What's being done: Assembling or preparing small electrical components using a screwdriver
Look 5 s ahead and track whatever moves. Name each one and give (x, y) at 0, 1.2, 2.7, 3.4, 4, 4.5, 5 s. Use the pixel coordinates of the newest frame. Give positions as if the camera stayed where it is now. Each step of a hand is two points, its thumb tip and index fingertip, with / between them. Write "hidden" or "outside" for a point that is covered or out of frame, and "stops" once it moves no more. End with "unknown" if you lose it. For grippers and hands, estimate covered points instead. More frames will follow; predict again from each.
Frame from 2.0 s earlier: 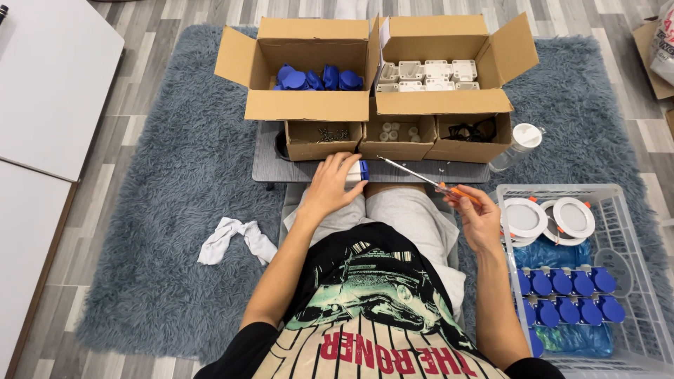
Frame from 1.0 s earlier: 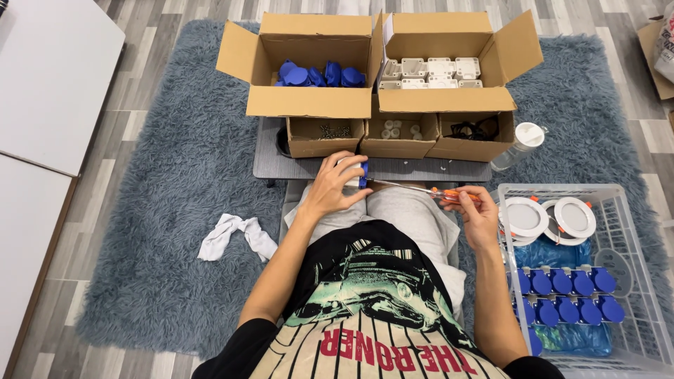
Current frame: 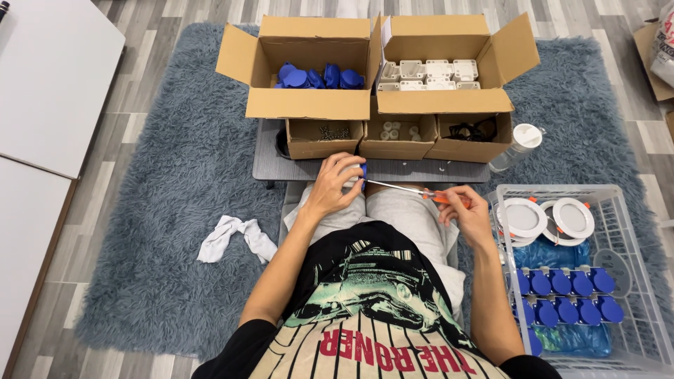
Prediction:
orange-handled screwdriver: (421, 193) (418, 194) (422, 191) (431, 189) (433, 183) (434, 178) (432, 184)
left hand: (363, 179)/(362, 176) (360, 183)/(364, 171) (364, 183)/(365, 172) (367, 173)/(370, 171) (353, 162)/(350, 158) (366, 181)/(366, 153) (370, 185)/(365, 174)
right hand: (451, 191)/(445, 189) (441, 191)/(438, 185) (444, 196)/(445, 189) (455, 197)/(455, 189) (461, 195)/(462, 184) (469, 188)/(466, 178) (470, 187)/(465, 182)

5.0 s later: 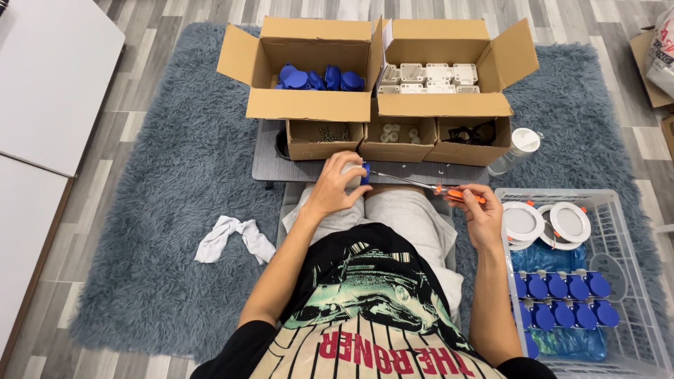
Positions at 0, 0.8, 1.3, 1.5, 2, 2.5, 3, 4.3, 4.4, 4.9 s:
orange-handled screwdriver: (432, 187) (425, 191) (424, 193) (423, 194) (420, 196) (420, 196) (421, 196) (429, 191) stops
left hand: (370, 187)/(366, 176) (365, 180)/(366, 175) (365, 180)/(367, 176) (365, 180)/(367, 177) (364, 180)/(369, 177) (362, 184)/(368, 178) (360, 186)/(367, 178) (362, 166)/(364, 165) (354, 156)/(354, 156) (363, 182)/(361, 157)
right hand: (469, 190)/(464, 185) (462, 192)/(457, 188) (461, 191)/(451, 191) (458, 192)/(449, 191) (455, 191)/(441, 194) (452, 190)/(441, 191) (453, 189)/(442, 188) (457, 199)/(455, 192) (458, 199)/(455, 193) (459, 199)/(457, 188)

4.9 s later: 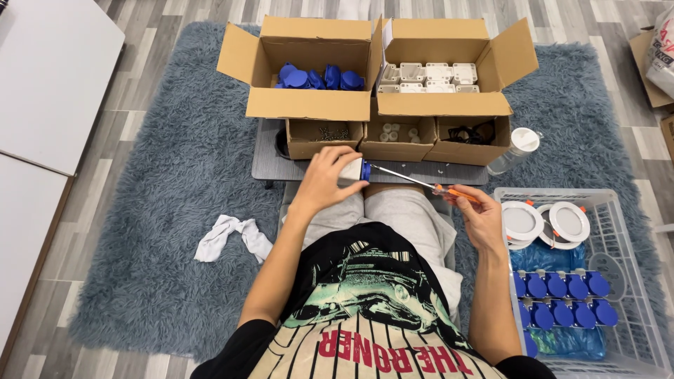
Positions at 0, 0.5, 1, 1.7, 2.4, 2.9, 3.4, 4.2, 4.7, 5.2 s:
orange-handled screwdriver: (430, 185) (427, 189) (425, 192) (423, 193) (420, 197) (422, 194) (426, 198) (379, 223) stops
left hand: (364, 181)/(361, 156) (360, 187)/(364, 165) (366, 183)/(365, 178) (366, 183)/(365, 180) (364, 183)/(365, 180) (361, 186)/(363, 182) (362, 185)/(363, 183) (358, 185)/(358, 180) (358, 184)/(358, 180) (331, 137)/(337, 127)
right hand: (459, 198)/(457, 187) (459, 194)/(453, 186) (460, 193)/(454, 188) (459, 194)/(453, 190) (454, 195)/(446, 192) (459, 193)/(451, 190) (465, 195)/(456, 192) (405, 215)/(398, 212) stops

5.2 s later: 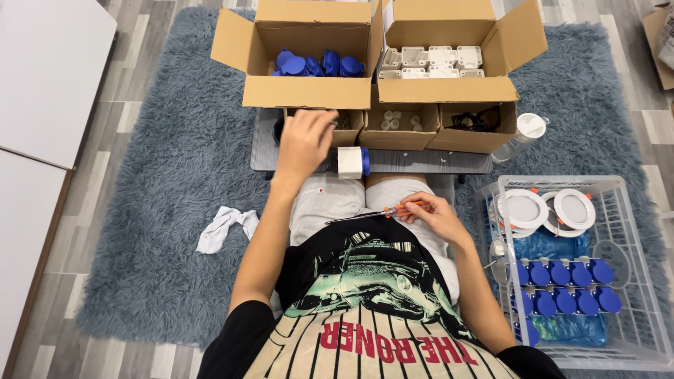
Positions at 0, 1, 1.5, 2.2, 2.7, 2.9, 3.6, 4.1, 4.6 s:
orange-handled screwdriver: (381, 213) (375, 217) (377, 218) (382, 215) (382, 215) (382, 215) (371, 220) (394, 209) (388, 211)
blue flip-lid socket: (365, 161) (363, 162) (352, 157) (370, 194) (332, 182) (326, 180) (320, 179) (316, 187) (317, 190)
left hand: (331, 124)/(338, 114) (360, 181)/(368, 162) (354, 177)/(362, 153) (374, 211)/(369, 193) (345, 197)/(323, 178) (331, 193)/(316, 169) (301, 173)/(320, 167) (325, 180)/(325, 175) (331, 179)/(329, 180)
right hand: (409, 204)/(402, 201) (395, 225)/(393, 213) (399, 222)/(394, 214) (387, 178)/(378, 178) (475, 123)/(464, 123) (493, 108)/(494, 100) (386, 225)/(384, 218) (404, 223)/(404, 209) (401, 223)/(401, 211)

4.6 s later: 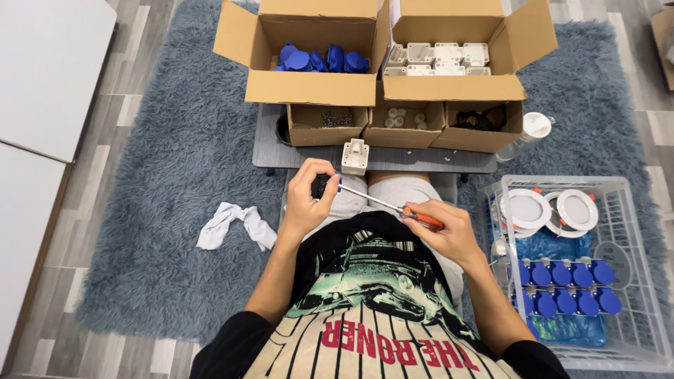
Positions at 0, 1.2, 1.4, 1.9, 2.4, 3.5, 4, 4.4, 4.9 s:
orange-handled screwdriver: (395, 208) (381, 218) (376, 223) (373, 225) (369, 220) stops
blue flip-lid socket: (323, 186) (324, 194) (320, 193) (317, 192) (311, 185) (312, 189) (309, 188) stops
left hand: (337, 175)/(335, 177) (337, 179)/(335, 187) (333, 178)/(332, 188) (330, 175)/(330, 187) (320, 168)/(321, 180) (323, 172)/(322, 186) (319, 170)/(319, 185) (319, 170)/(319, 184) (317, 167)/(314, 180)
right hand: (407, 220)/(407, 209) (400, 230)/(392, 224) (396, 230)/(383, 230) (391, 232)/(378, 230) (388, 230)/(377, 223) (384, 234)/(373, 227) (381, 235)/(378, 221) (380, 232)/(379, 217) (380, 237)/(374, 226)

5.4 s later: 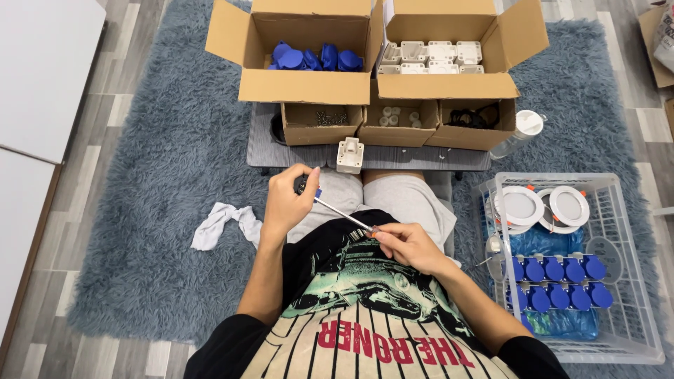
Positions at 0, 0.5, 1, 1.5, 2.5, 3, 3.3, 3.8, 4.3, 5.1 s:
orange-handled screwdriver: (363, 225) (362, 219) (361, 219) (359, 223) (361, 219) (361, 218) (370, 203) (377, 212) (377, 212) hidden
blue flip-lid socket: (306, 186) (303, 186) (302, 185) (301, 185) (301, 184) (298, 181) (300, 169) (354, 190) (364, 202) (364, 209)
left hand: (317, 169)/(316, 185) (311, 167)/(312, 183) (310, 166)/(310, 183) (309, 166)/(310, 184) (309, 166)/(310, 185) (309, 166)/(309, 176) (323, 179)/(303, 154) (351, 176)/(365, 172) (350, 181)/(370, 186) (351, 185)/(369, 212)
right hand: (382, 233)/(369, 232) (374, 233)/(372, 221) (374, 234)/(370, 221) (375, 232)/(367, 233) (373, 233)/(371, 221) (374, 232)/(368, 222) (386, 215)/(383, 200) (366, 211)/(374, 171) (354, 217)/(360, 183) (389, 190)/(374, 191)

